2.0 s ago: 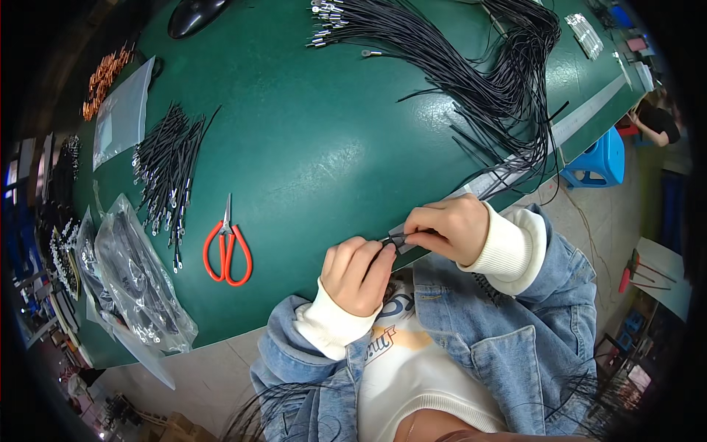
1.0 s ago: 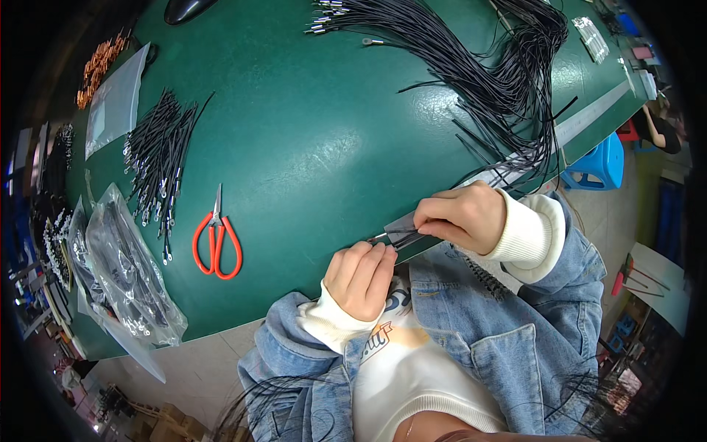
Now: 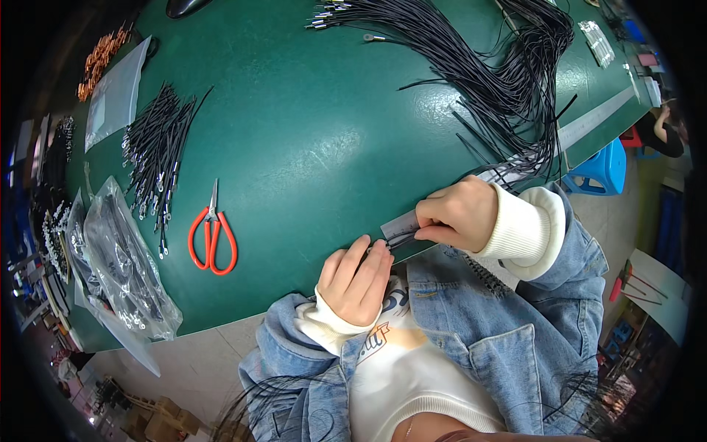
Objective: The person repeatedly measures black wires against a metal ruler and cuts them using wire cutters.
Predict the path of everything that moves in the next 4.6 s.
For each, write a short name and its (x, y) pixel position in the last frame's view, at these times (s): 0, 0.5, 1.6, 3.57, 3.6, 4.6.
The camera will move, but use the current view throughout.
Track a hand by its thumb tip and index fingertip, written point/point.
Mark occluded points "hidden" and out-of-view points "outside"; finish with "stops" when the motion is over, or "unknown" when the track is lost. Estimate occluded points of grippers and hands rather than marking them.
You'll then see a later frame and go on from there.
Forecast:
small bunch of black wires: (414, 232) (415, 234) (388, 186) (419, 238) (419, 238) (407, 241)
left hand: (382, 261)/(385, 252) (381, 260)/(386, 251) (368, 230)/(349, 205) (379, 258)/(381, 246) stops
right hand: (422, 237)/(436, 226) (438, 233)/(445, 226) (434, 192)/(427, 179) (433, 245)/(436, 237) (433, 245)/(436, 237) (417, 247)/(427, 241)

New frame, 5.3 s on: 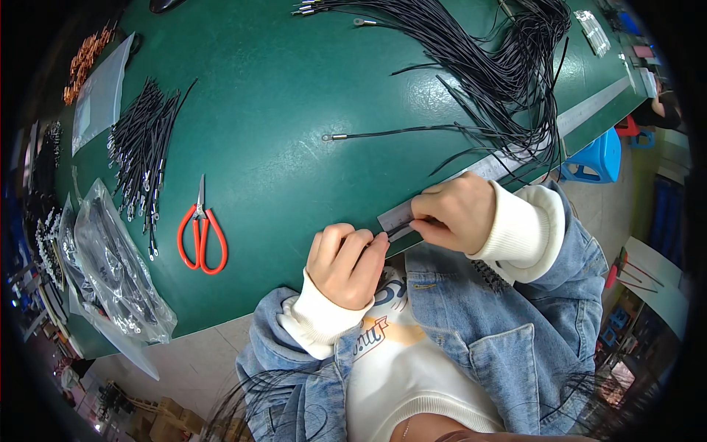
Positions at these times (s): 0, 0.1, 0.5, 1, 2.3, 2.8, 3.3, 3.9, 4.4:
red-handled wire cutters: (201, 228) (201, 228) (201, 228) (201, 228) (201, 228) (201, 228) (200, 224) (302, 291) (399, 245)
small bunch of black wires: (408, 227) (413, 223) (422, 220) (427, 215) (426, 215) (426, 216) (418, 205) (346, 169) (327, 181)
left hand: (375, 249)/(382, 236) (375, 250)/(382, 237) (374, 251)/(381, 239) (373, 253)/(380, 238) (372, 254)/(378, 237) (372, 248)/(379, 241) (231, 237)/(217, 224) (313, 277)/(313, 258) (392, 261)/(391, 226)
right hand: (418, 226)/(431, 218) (428, 225)/(439, 217) (464, 205)/(467, 200) (479, 197)/(487, 195) (479, 192)/(481, 194) (478, 191)/(485, 193) (483, 192)/(488, 200) (438, 185)/(437, 197) (428, 199)/(421, 205)

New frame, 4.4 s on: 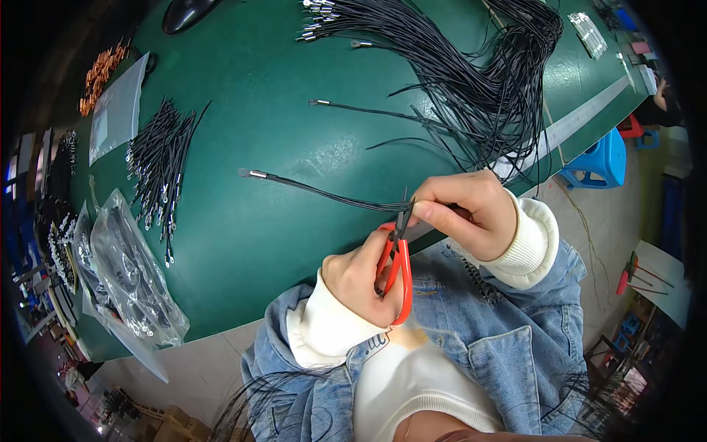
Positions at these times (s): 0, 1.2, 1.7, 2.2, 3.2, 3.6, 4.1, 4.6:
red-handled wire cutters: (397, 254) (376, 250) (273, 173) (174, 192) (259, 214) stops
small bunch of black wires: (329, 196) (305, 205) (308, 152) hidden hidden hidden hidden hidden
single black wire with ring terminal: (376, 112) (376, 112) (376, 112) (376, 112) (402, 205) (425, 228) stops
left hand: (392, 269)/(390, 237) (381, 252)/(380, 236) (278, 197)/(264, 167) (182, 200)/(171, 189) (329, 259)/(319, 231) (374, 257)/(377, 250) stops
right hand: (420, 210)/(415, 216) (387, 202)/(385, 210) (419, 231)/(419, 229) (462, 203)/(464, 199) (466, 198)/(459, 192) (473, 215)/(471, 207) (476, 209)/(480, 204) (474, 207)/(484, 201)

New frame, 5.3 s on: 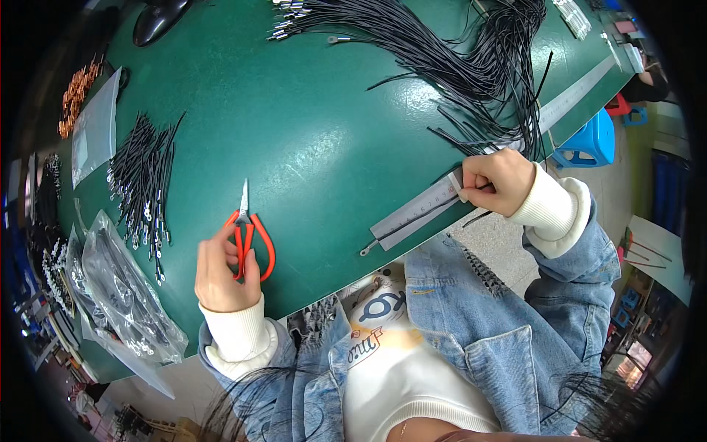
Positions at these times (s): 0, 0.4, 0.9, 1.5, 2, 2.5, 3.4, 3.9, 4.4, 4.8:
red-handled wire cutters: (244, 232) (278, 272) (415, 266) (421, 258) (420, 261) (420, 259) (417, 257) (413, 259) (414, 262) (400, 250)
single black wire with ring terminal: (415, 219) (412, 214) (354, 208) (352, 207) (350, 204) (347, 205) (341, 203) (339, 206) (335, 209) (325, 200)
left hand: (246, 254)/(232, 230) (303, 278)/(292, 261) (405, 277)/(410, 246) (420, 274)/(412, 233) (421, 275)/(412, 238) (411, 272)/(413, 233) (416, 270)/(404, 230) (409, 271)/(398, 229) (410, 272)/(404, 236) (400, 249)/(394, 235)
right hand: (467, 196)/(476, 191) (466, 194)/(475, 190) (443, 212)/(454, 210) (443, 216)/(451, 214) (444, 214)/(448, 213) (443, 216)/(443, 214) (439, 214)/(439, 211) (441, 217)/(436, 214) (440, 219)/(437, 214) (416, 204)/(418, 200)

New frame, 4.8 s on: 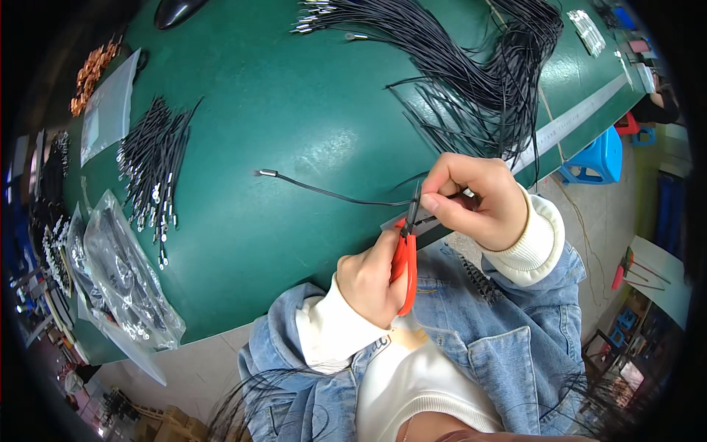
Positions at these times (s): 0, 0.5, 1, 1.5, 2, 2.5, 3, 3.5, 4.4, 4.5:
red-handled wire cutters: (407, 250) (303, 233) (201, 218) stops
single black wire with ring terminal: (336, 196) (319, 169) (315, 172) (425, 214) (417, 219) (421, 218) (314, 196) hidden hidden hidden
left hand: (406, 249)/(401, 235) (309, 238)/(297, 220) (282, 180)/(283, 166) (387, 239)/(390, 230) (370, 252)/(381, 245) (371, 249)/(381, 244) (274, 227)/(270, 224) (219, 246)/(216, 235) (249, 239)/(242, 229) (253, 239)/(247, 228)
right hand: (426, 204)/(428, 201) (414, 161)/(418, 158) (434, 143)/(422, 109) (422, 259)/(409, 228) (420, 258)/(407, 231) (449, 243)/(436, 218) (473, 230)/(477, 197) (436, 99)/(430, 69) (398, 25)/(398, 24) (397, 26)/(392, 27)

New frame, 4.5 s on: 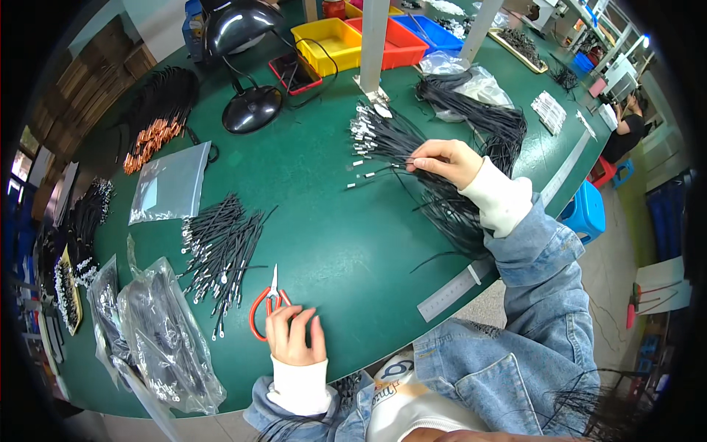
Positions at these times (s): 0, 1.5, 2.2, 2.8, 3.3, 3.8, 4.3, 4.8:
small bunch of black wires: (404, 167) (439, 304) (440, 303) (450, 298) stops
left hand: (311, 322)/(309, 312) (408, 332)/(417, 317) (414, 329)/(416, 318) stops
right hand: (416, 165)/(411, 164) (450, 302)/(456, 297) (455, 302)/(460, 295) (481, 281)/(486, 275) stops

